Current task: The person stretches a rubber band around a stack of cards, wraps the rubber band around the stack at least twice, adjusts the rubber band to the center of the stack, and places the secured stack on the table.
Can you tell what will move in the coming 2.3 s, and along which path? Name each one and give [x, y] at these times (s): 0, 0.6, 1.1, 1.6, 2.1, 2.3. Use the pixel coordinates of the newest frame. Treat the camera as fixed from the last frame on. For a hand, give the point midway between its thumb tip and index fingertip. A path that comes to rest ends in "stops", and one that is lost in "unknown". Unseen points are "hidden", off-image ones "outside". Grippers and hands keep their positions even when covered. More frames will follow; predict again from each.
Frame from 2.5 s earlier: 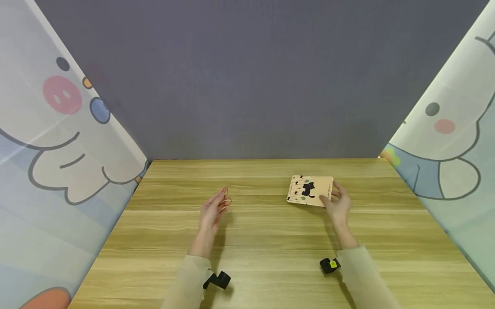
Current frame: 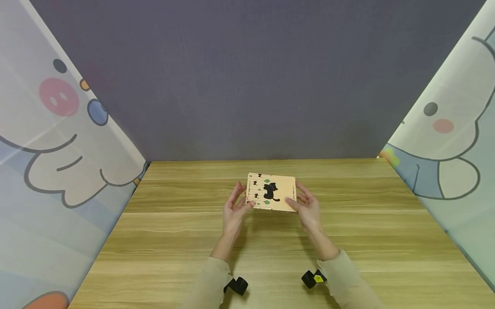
stack of cream cards with black cat print: [271, 191] [269, 198] [268, 200] stops
left hand: [245, 195] [248, 190] [247, 180] [246, 171] [249, 171] [251, 173]

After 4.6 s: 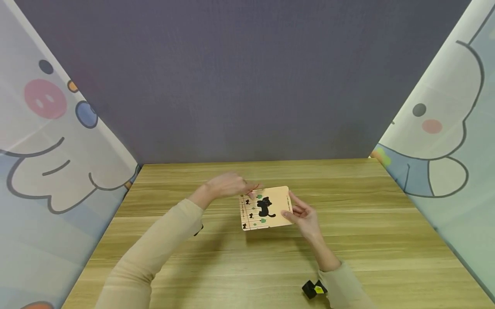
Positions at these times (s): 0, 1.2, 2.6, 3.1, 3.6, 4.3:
stack of cream cards with black cat print: [266, 207] [270, 204] [280, 199] [281, 196] [282, 189] [279, 190]
red rubber band: [247, 210] [252, 203] [258, 199] [261, 195] [263, 187] [258, 188]
left hand: [257, 192] [253, 191] [262, 207] [262, 206] [260, 198] [245, 192]
right hand: [287, 206] [295, 203] [303, 200] [305, 197] stops

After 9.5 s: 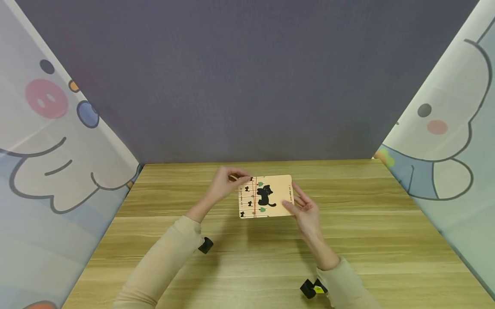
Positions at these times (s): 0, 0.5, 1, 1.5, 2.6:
stack of cream cards with black cat print: [266, 196] [264, 199] [267, 197] [265, 198] [272, 188]
red rubber band: [254, 197] [255, 200] [257, 198] [257, 200] [263, 189]
left hand: [250, 179] [257, 181] [257, 183] [262, 182] [245, 194]
right hand: [289, 195] [287, 196] [289, 196] [289, 196] [297, 187]

